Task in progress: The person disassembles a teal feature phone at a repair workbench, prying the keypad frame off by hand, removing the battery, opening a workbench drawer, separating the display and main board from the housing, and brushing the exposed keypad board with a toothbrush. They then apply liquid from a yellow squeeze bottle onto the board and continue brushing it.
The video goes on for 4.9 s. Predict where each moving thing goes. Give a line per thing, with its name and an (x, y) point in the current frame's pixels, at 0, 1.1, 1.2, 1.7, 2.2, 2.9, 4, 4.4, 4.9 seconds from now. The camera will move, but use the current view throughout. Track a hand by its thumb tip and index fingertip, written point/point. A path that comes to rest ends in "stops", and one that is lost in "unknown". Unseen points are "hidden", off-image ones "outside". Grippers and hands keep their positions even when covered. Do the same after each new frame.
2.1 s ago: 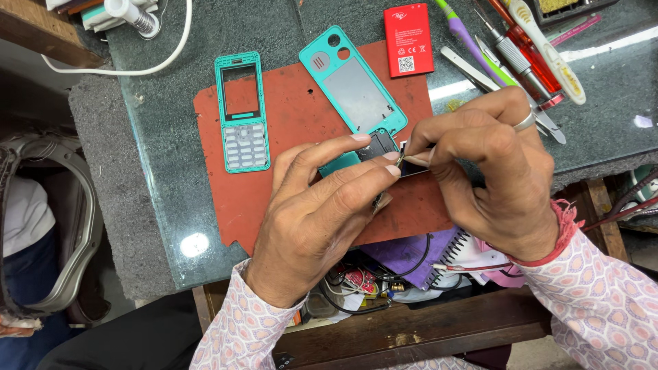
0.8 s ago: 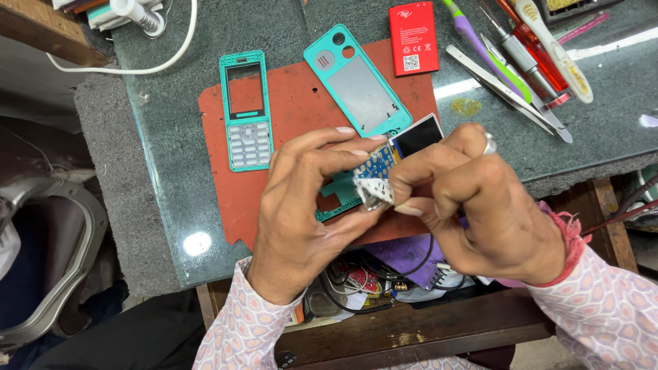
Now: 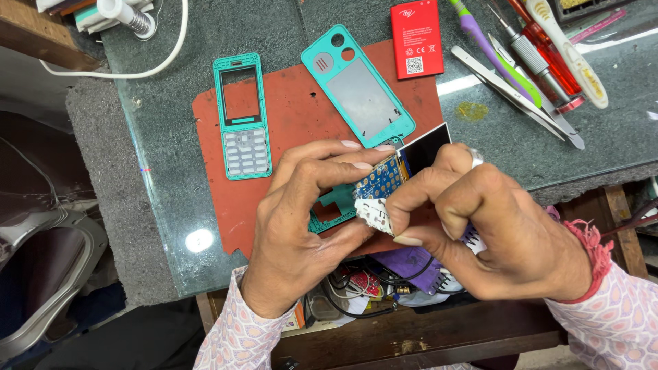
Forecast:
teal phone body with blue circuit board and display: (395, 172) (393, 170) (392, 171) (392, 171) (393, 172) (395, 168) (393, 165) (395, 175) (355, 191)
white keypad dome sheet: (374, 214) (372, 220) (371, 221) (371, 219) (371, 220) (375, 206) (405, 241) (526, 153) (518, 164)
left hand: (386, 221)/(362, 172) (363, 209)/(351, 169) (362, 210)/(351, 169) (359, 210)/(351, 169) (360, 209)/(352, 167) (380, 212)/(358, 169) (389, 209)/(362, 164) (389, 211)/(361, 153) (344, 233)/(322, 185)
right hand: (411, 231)/(456, 218) (403, 250)/(448, 231) (404, 250)/(448, 233) (403, 249)/(447, 235) (406, 249)/(445, 233) (400, 223)/(404, 186) (448, 231)/(443, 227) (555, 155)/(565, 144) (531, 171)/(564, 139)

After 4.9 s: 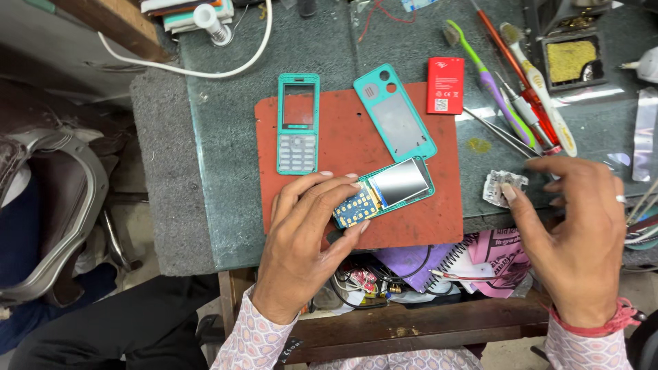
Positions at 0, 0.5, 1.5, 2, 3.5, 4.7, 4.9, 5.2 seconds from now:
teal phone body with blue circuit board and display: (378, 193) (384, 196) (394, 210) (399, 212) (393, 221) stops
left hand: (363, 227)/(354, 185) (369, 232)/(352, 167) (369, 232)/(363, 190) (369, 228)/(364, 193) (363, 244)/(348, 211) (373, 243)/(362, 227) stops
right hand: (513, 196)/(539, 174) (414, 234)/(418, 184) (391, 239)/(384, 190) (391, 242)/(374, 200) (391, 240)/(401, 219) (392, 234)/(415, 211) (393, 234)/(418, 206) (403, 227)/(409, 211)

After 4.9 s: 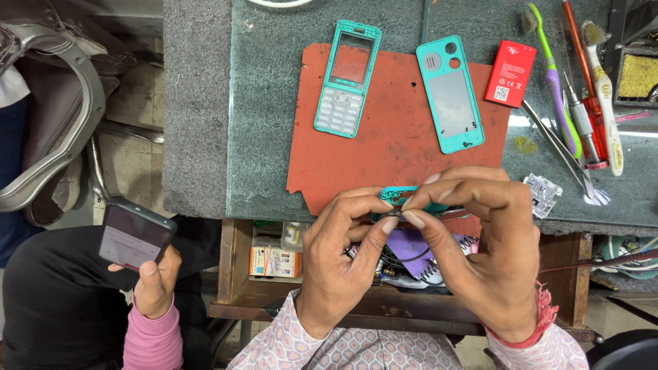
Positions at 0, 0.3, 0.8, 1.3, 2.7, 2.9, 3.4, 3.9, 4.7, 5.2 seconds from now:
teal phone body with blue circuit board and display: (413, 201) (417, 201) (418, 207) (420, 208) (418, 206) (424, 209) (421, 211) (418, 212) (405, 205) (404, 212)
left hand: (392, 220)/(385, 203) (390, 217)/(382, 202) (387, 217)/(386, 178) (397, 221)/(394, 178) (386, 217)/(387, 180) (388, 221)/(391, 186) (390, 226)/(393, 190) (388, 224)/(390, 191) (365, 201)/(368, 178) (380, 210)/(387, 192)
right hand: (418, 216)/(456, 192) (429, 212)/(443, 197) (425, 201)/(426, 192) (419, 204)/(422, 191) (406, 210)/(410, 183) (408, 215)/(410, 191) (406, 222)/(411, 199) (405, 220)/(409, 199) (402, 227)/(401, 178) (407, 229)/(401, 190)

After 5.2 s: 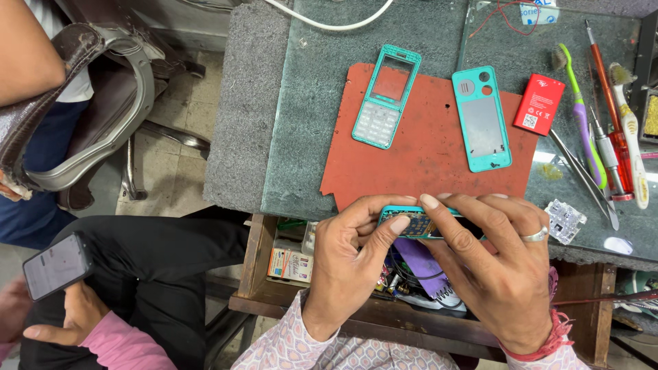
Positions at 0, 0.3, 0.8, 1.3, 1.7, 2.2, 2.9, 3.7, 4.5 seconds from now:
teal phone body with blue circuit board and display: (428, 223) (426, 227) (426, 228) (429, 237) (429, 239) (424, 231) (416, 238) (408, 226) (409, 188)
left hand: (404, 219)/(412, 203) (400, 222)/(412, 207) (400, 221)/(411, 209) (415, 238)/(417, 217) (414, 241)/(418, 226) (409, 230)/(410, 217) (418, 240)/(409, 220) (386, 217)/(377, 197) (319, 220)/(321, 215)
right hand: (428, 241)/(428, 200) (428, 244)/(426, 204) (427, 246)/(434, 206) (443, 237)/(441, 225) (439, 237)/(443, 230) (443, 237)/(432, 217) (442, 230)/(436, 221) (432, 241)/(453, 182) (489, 134)/(486, 115)

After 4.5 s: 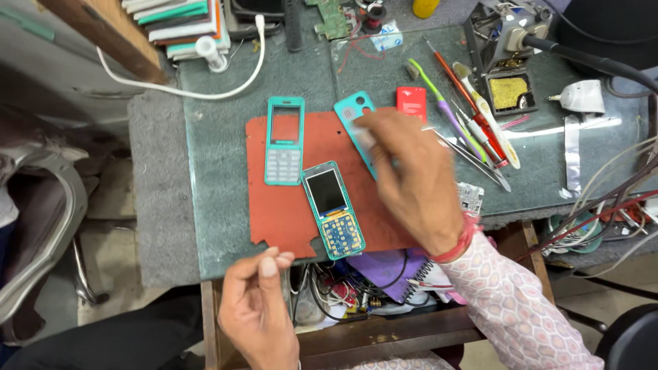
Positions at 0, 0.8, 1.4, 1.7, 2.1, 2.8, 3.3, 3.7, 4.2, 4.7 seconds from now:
green and purple toothbrush: (443, 107) (485, 96) (466, 251) (481, 253) (449, 253) (437, 261) (426, 266) (413, 269) (406, 274) (389, 277)
yellow squeeze bottle: (426, 6) (426, 6) (424, 32) (422, 50) (249, 261) (293, 300) (311, 302) (303, 304) (277, 287) (321, 230)
left hand: (269, 265)/(271, 259) (343, 110)/(342, 86) unknown
right hand: (382, 142)/(373, 128) (481, 118)/(487, 120) (476, 264)/(464, 248) (487, 266)/(477, 242) (460, 266)/(449, 240) (444, 274)/(441, 241) (435, 281)/(429, 248) (424, 286)/(417, 255) (423, 296)/(409, 266) (414, 295)/(398, 266)

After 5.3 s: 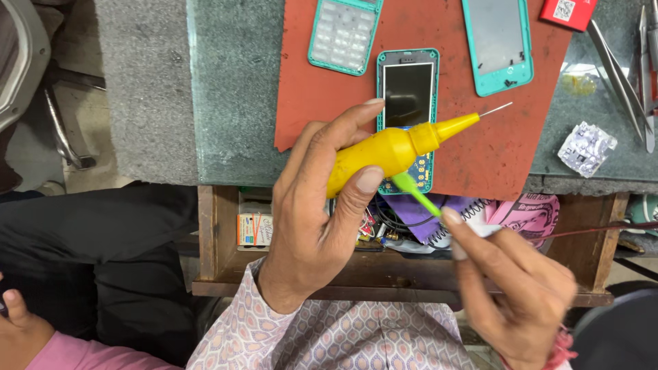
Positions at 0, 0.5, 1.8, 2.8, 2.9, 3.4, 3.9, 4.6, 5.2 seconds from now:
green and purple toothbrush: (447, 221) (461, 229) (427, 208) (425, 208) (431, 222) (434, 232) (450, 239) (450, 201) (449, 234)
yellow squeeze bottle: (386, 154) (385, 155) (283, 95) (302, 115) stops
left hand: (373, 165)/(370, 110) (374, 166)/(367, 114) (311, 119)/(229, 65) (336, 125)/(259, 63) (337, 123)/(260, 58) (345, 205)/(266, 177) (403, 202)/(386, 147) (405, 199)/(375, 139) (404, 200)/(376, 144)
right hand: (459, 243)/(454, 204) (470, 249)/(459, 206) (440, 236)/(439, 201) (437, 233)/(437, 199) (440, 242)/(439, 207) (441, 246)/(441, 210) (459, 256)/(459, 221) (460, 230)/(465, 197) (460, 251)/(461, 219)

